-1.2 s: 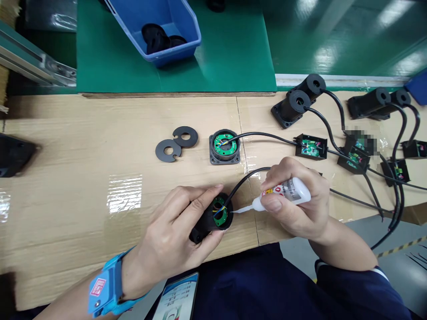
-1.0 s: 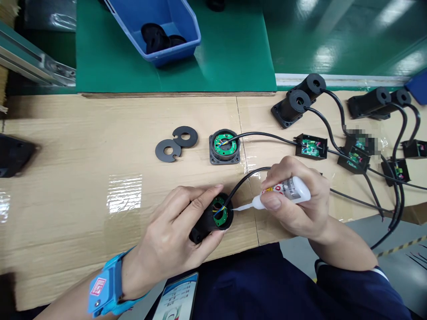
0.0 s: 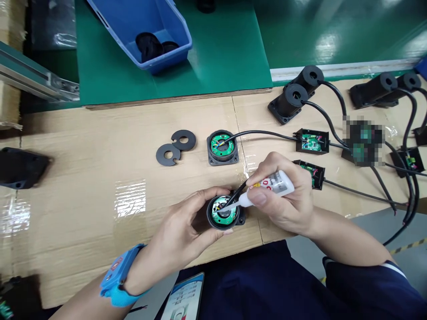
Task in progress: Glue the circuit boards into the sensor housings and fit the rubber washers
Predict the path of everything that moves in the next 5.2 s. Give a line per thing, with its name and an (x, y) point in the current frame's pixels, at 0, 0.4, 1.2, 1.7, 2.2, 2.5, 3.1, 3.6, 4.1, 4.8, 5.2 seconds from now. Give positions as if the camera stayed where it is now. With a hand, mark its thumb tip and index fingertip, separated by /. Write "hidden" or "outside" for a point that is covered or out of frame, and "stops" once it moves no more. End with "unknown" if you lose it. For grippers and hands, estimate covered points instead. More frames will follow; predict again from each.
white glue bottle: (269, 188) (261, 192) (307, 148) (297, 148) (288, 151) (289, 150) (305, 144) (291, 152) (287, 153) (280, 146) (274, 148)
black sensor housing with cable: (222, 148) (222, 148) (222, 148) (213, 169) (214, 172) (214, 173) (219, 173) (215, 175) (215, 176) (226, 170) (228, 171)
left hand: (230, 228)/(227, 193) (230, 228)/(227, 194) (228, 171)/(208, 136) (220, 178)/(222, 156) (218, 179)/(222, 158) (219, 181)/(222, 157) (228, 185)/(224, 157) (221, 182)/(228, 153) (222, 181)/(231, 151) (234, 185)/(228, 152) (235, 185)/(231, 153)
right hand: (243, 196)/(258, 196) (234, 204)/(251, 198) (308, 127)/(294, 153) (290, 136)/(284, 153) (272, 143)/(276, 158) (271, 143)/(277, 156) (298, 132)/(285, 149) (269, 148)/(277, 160) (263, 153)/(273, 156) (263, 138)/(267, 152) (251, 146)/(260, 155)

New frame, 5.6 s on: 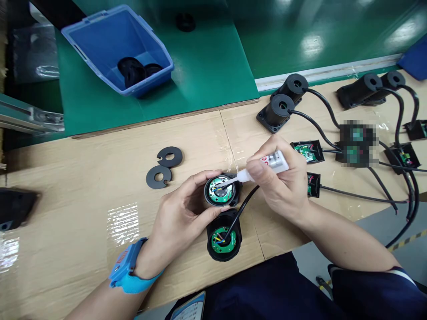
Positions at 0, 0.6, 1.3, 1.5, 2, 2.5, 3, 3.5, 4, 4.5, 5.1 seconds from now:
white glue bottle: (267, 166) (234, 80) (200, 75) stops
black slotted rubber washer: (159, 177) (158, 175) (142, 219) (197, 239) (207, 241) (225, 254) (228, 241) (226, 241) (224, 236) stops
left hand: (229, 205)/(221, 173) (158, 189)/(159, 179) (160, 238)/(143, 229) (224, 268)/(189, 255) (230, 256)/(202, 256) (232, 274)/(226, 248) (236, 258)/(233, 226) (232, 258)/(234, 226) (210, 239)/(220, 213) (226, 226)/(226, 219) (229, 225)/(226, 224)
right hand: (249, 160)/(257, 171) (221, 86)/(231, 76) (235, 175)/(236, 166) (240, 214)/(235, 201) (252, 231)/(257, 225) (255, 232)/(259, 226) (255, 230)/(258, 224) (243, 266)/(236, 243) (242, 256)/(237, 240) (240, 260)/(237, 239) (243, 258)/(242, 242)

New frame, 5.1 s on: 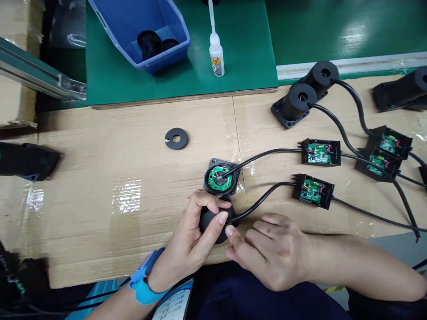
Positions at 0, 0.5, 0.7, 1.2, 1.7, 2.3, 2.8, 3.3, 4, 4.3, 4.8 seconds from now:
black sensor housing with cable: (221, 178) (221, 178) (221, 178) (221, 178) (221, 178) (221, 178) (221, 178) (214, 185) stops
left hand: (221, 215)/(218, 214) (221, 216)/(218, 215) (222, 216)/(219, 213) (212, 235)/(220, 204) (218, 215)/(212, 208) (219, 213)/(213, 212) (219, 211)/(204, 187) (224, 212)/(216, 171) (223, 210)/(210, 167) stops
right hand: (229, 251)/(231, 235) (224, 260)/(227, 244) (228, 246)/(230, 235) (229, 242)/(229, 235) (228, 243)/(229, 234) (227, 247)/(230, 236) (229, 243)/(232, 236) (226, 244)/(227, 230) (227, 242)/(236, 236) (229, 240)/(227, 232) (231, 239)/(229, 233)

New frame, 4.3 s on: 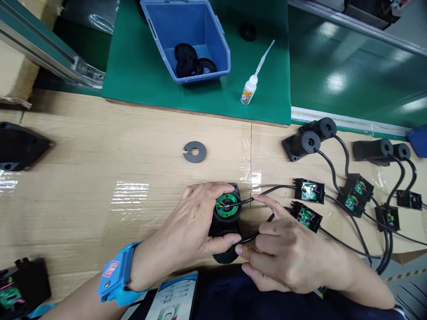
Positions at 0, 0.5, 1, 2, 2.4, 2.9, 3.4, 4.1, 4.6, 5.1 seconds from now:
black slotted rubber washer: (195, 152) (195, 152) (195, 152) (194, 152) (178, 175) (217, 220) (224, 208) stops
left hand: (234, 230)/(233, 190) (236, 231)/(235, 192) (237, 231)/(226, 194) (200, 160)/(193, 158) (190, 183)/(180, 180) (220, 238)/(218, 222) (231, 222)/(234, 192) (225, 227)/(234, 198) (223, 222)/(231, 201) (223, 219)/(223, 211)
right hand: (246, 261)/(241, 253) (248, 261)/(242, 254) (245, 265)/(247, 256) (247, 262)/(247, 256) (256, 263)/(239, 251) (255, 264)/(238, 251) (253, 261)/(239, 251) (237, 232)/(232, 209) (232, 238)/(233, 212) (229, 244)/(232, 217)

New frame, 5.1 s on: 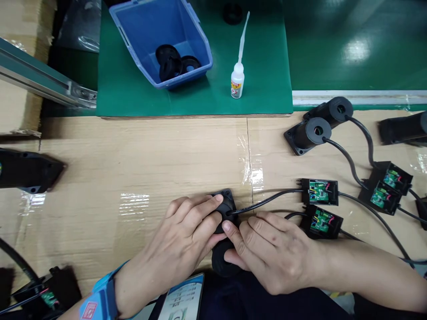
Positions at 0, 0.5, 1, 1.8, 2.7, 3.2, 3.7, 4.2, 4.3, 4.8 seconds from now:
black sensor housing with cable: (222, 211) (220, 212) (218, 214) (219, 211) (219, 207) (220, 207) (221, 207) (216, 204) (216, 205) (213, 205)
left hand: (219, 229)/(221, 219) (219, 223)/(218, 223) (218, 230)/(218, 223) (219, 228)/(229, 207) (225, 205)/(231, 185) (213, 215)/(229, 208) (214, 214)/(229, 207) (215, 214)/(234, 207) (215, 214)/(235, 207) (202, 259)/(222, 223)
right hand: (227, 255)/(228, 227) (228, 256)/(226, 227) (225, 261)/(232, 222) (226, 261)/(229, 222) (223, 272)/(227, 221) (221, 277)/(227, 220) (230, 299)/(245, 251) (239, 283)/(242, 243) (240, 280)/(242, 242) (240, 263)/(239, 240)

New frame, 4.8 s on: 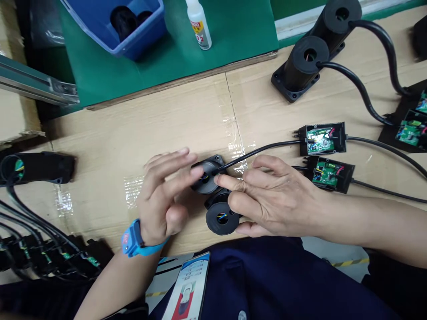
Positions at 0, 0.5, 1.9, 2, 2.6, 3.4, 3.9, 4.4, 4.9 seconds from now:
black sensor housing with cable: (207, 175) (205, 175) (205, 173) (204, 172) (197, 171) (203, 174) (205, 178) (207, 177) (209, 177)
left hand: (180, 213)/(201, 180) (186, 193)/(174, 199) (210, 187)/(208, 200) (211, 187)/(208, 200) (206, 192)/(212, 197) (213, 196)/(218, 199) (214, 200)/(214, 201) (219, 206)/(223, 202) (217, 204)/(225, 200)
right hand: (232, 220)/(229, 199) (230, 226)/(236, 205) (234, 232)/(237, 207) (237, 203)/(235, 183) (224, 172)/(215, 168) (236, 173)/(234, 161) (244, 207)/(245, 193) (238, 211)/(248, 210) (235, 253)/(234, 237)

